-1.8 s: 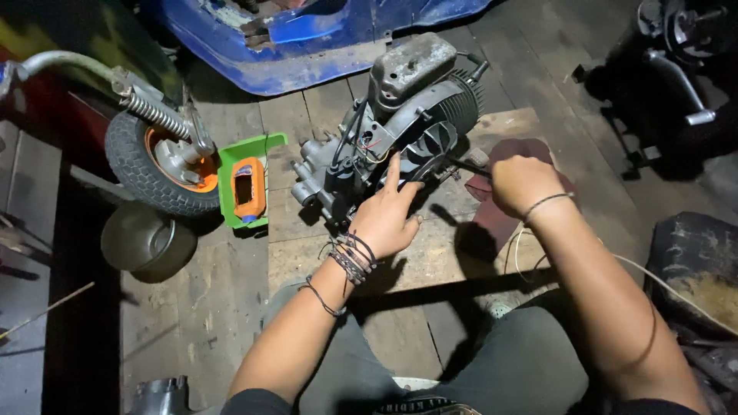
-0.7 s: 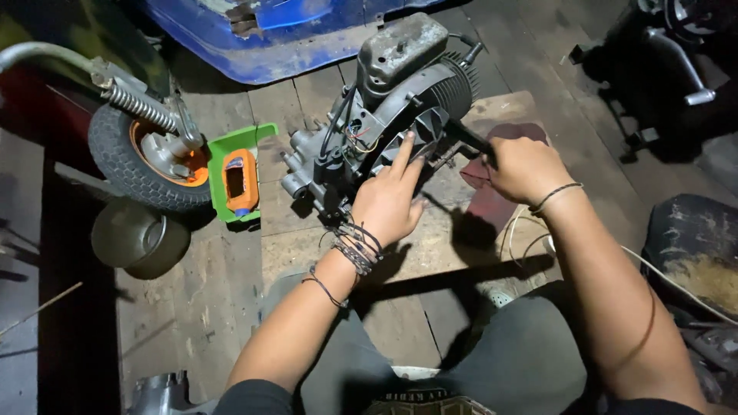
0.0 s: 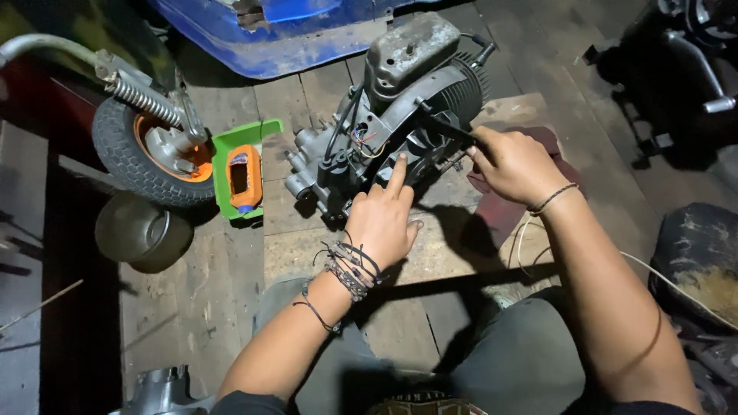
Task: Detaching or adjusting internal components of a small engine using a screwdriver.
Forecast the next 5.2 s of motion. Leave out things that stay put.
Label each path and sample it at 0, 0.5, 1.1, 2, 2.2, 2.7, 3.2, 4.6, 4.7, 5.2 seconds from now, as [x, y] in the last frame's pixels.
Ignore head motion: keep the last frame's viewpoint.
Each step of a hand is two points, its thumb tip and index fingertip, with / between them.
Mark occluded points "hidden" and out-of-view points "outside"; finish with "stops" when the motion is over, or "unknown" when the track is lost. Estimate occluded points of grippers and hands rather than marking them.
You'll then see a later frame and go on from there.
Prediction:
flat dark metal tool: [449, 131] [438, 150] [434, 143] [448, 152] [456, 147] [463, 161] [472, 154] [478, 156] [470, 145] [439, 145]
left hand: [415, 225]/[399, 197] [410, 229]/[396, 201] [417, 225]/[401, 199] [424, 211]/[412, 186] [425, 212]/[411, 186] [425, 212]/[410, 188] [422, 215]/[409, 187] [420, 217]/[406, 192] [417, 220]/[402, 197] [406, 233]/[393, 212]
right hand: [478, 151]/[480, 154] [466, 167]/[471, 163] [461, 164]/[467, 162] [462, 179]/[465, 172] [471, 169]/[479, 177] [476, 178]/[481, 179] [480, 169]/[491, 177] [486, 176]/[493, 181] [481, 168]/[481, 162] [461, 170]/[459, 165]

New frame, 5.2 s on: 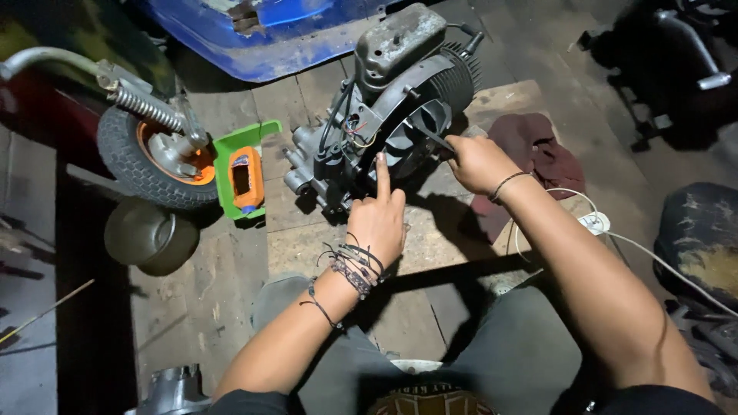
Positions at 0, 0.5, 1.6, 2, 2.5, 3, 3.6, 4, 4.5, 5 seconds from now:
flat dark metal tool: [431, 136] [420, 147] [413, 144] [444, 157] [458, 157] [444, 152] [475, 164] [430, 144] [448, 145] [424, 150]
left hand: [401, 223]/[388, 203] [404, 234]/[386, 211] [407, 222]/[395, 197] [404, 225]/[397, 195] [409, 222]/[402, 189] [411, 223]/[404, 188] [408, 216]/[403, 177] [404, 215]/[399, 192] [404, 213]/[401, 191] [407, 211]/[413, 177]
right hand: [454, 160]/[452, 155] [447, 168]/[448, 161] [437, 170]/[443, 165] [460, 182]/[462, 161] [474, 172]/[479, 173] [452, 175]/[457, 159] [499, 179]/[505, 176] [445, 166]/[443, 163] [468, 160]/[479, 156] [448, 170]/[450, 169]

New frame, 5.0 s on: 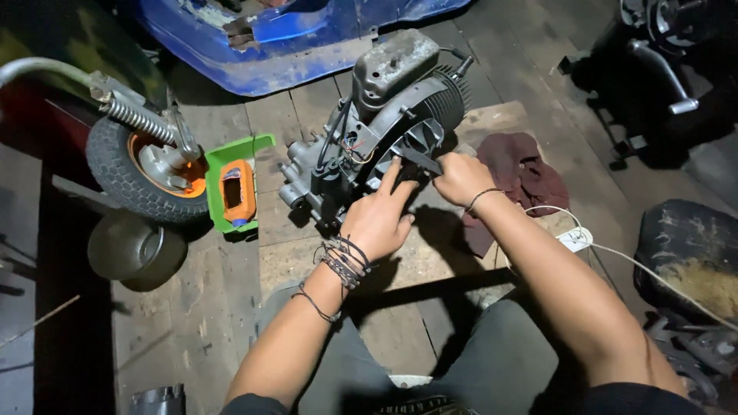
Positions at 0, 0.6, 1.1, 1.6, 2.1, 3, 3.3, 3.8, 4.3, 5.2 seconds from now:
flat dark metal tool: [421, 160] [425, 153] [432, 151] [414, 153] [434, 154] [409, 151] [437, 151] [451, 153] [443, 155] [446, 162]
left hand: [406, 220]/[412, 187] [411, 225]/[413, 191] [413, 224]/[412, 190] [419, 229]/[415, 190] [410, 225]/[410, 184] [402, 244]/[393, 217] [408, 242]/[400, 215] [409, 196]/[409, 176] [396, 221]/[391, 203] [400, 241]/[389, 216]
right hand: [444, 180]/[446, 178] [443, 175]/[440, 173] [450, 172]/[453, 171] [434, 176]/[439, 174] [454, 172]/[463, 169] [437, 168]/[436, 165] [464, 170]/[472, 168] [456, 171]/[465, 170] [463, 174]/[472, 168] [472, 174]/[481, 167]

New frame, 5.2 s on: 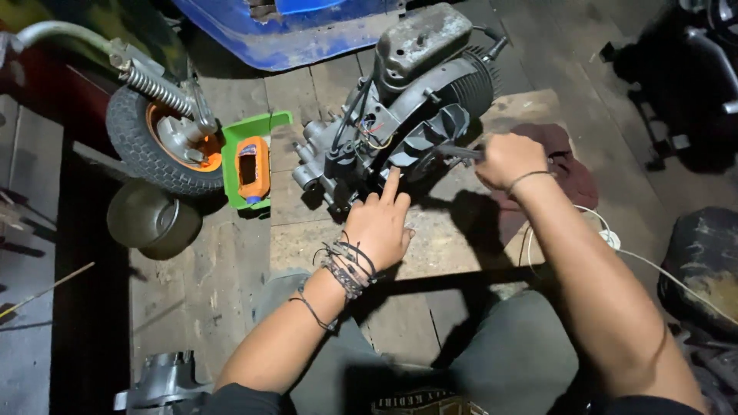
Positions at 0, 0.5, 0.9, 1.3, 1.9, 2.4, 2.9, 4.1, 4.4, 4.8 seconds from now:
flat dark metal tool: [460, 152] [433, 162] [420, 176] [434, 162] [415, 160] [427, 165] [412, 166] [428, 151] [446, 152] [432, 153]
left hand: [407, 233]/[397, 206] [407, 231]/[392, 203] [413, 230]/[398, 201] [413, 230]/[398, 202] [412, 232]/[395, 205] [410, 233]/[398, 207] [410, 230]/[397, 201] [413, 218]/[406, 191] [411, 216]/[404, 190] [412, 214]/[408, 185]
right hand: [487, 167]/[496, 160] [463, 176]/[461, 160] [451, 185]/[449, 170] [452, 177]/[453, 165] [441, 177]/[441, 164] [456, 176]/[459, 173] [441, 175]/[447, 177] [455, 173]/[464, 170] [467, 169]/[476, 168] [457, 174]/[461, 167]

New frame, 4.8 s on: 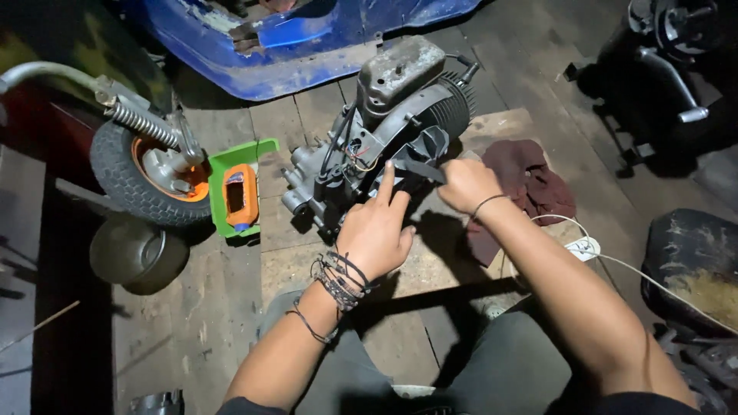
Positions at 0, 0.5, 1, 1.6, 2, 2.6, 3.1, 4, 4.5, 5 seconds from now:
flat dark metal tool: [422, 171] [421, 167] [427, 168] [434, 170] [434, 169] [426, 168] [445, 166] [435, 156] [438, 160] [440, 163]
left hand: [407, 231]/[402, 203] [409, 227]/[404, 197] [410, 229]/[405, 203] [413, 229]/[406, 202] [411, 231]/[405, 203] [415, 233]/[408, 203] [412, 246]/[405, 214] [410, 243]/[405, 210] [406, 243]/[397, 220] [404, 249]/[393, 228]
right hand: [448, 190]/[451, 183] [445, 186]/[444, 178] [444, 191]/[443, 183] [458, 188]/[456, 174] [456, 186]/[466, 180] [449, 185]/[448, 177] [465, 187]/[467, 179] [455, 174]/[461, 179] [452, 178]/[459, 180] [466, 178]/[474, 172]

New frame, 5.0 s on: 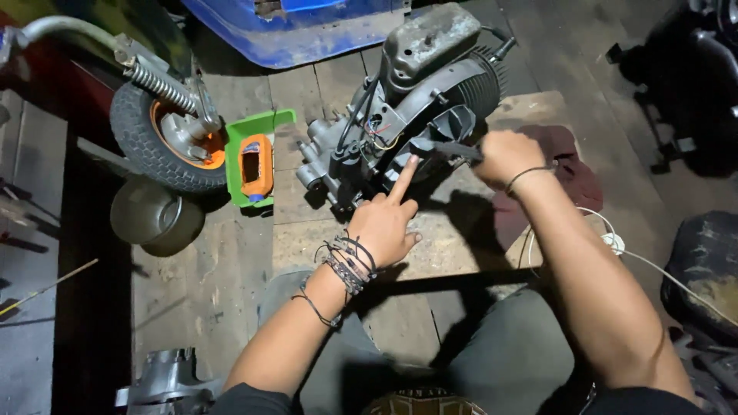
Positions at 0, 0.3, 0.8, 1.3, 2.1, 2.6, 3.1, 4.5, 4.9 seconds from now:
flat dark metal tool: [459, 150] [463, 148] [456, 153] [446, 158] [444, 161] [470, 161] [465, 157] [449, 156] [436, 158]
left hand: [415, 237]/[404, 215] [413, 236]/[403, 215] [416, 240]/[404, 210] [420, 240]/[415, 196] [420, 227]/[413, 197] [423, 228]/[420, 191] [429, 222]/[424, 180] [431, 219]/[427, 178] [433, 229]/[428, 185]
right hand: [484, 168]/[494, 161] [484, 163]/[495, 158] [482, 165]/[495, 160] [469, 178]/[471, 150] [459, 183]/[476, 153] [496, 181]/[505, 172] [480, 176]/[491, 174] [464, 175]/[470, 162] [450, 184]/[461, 164]

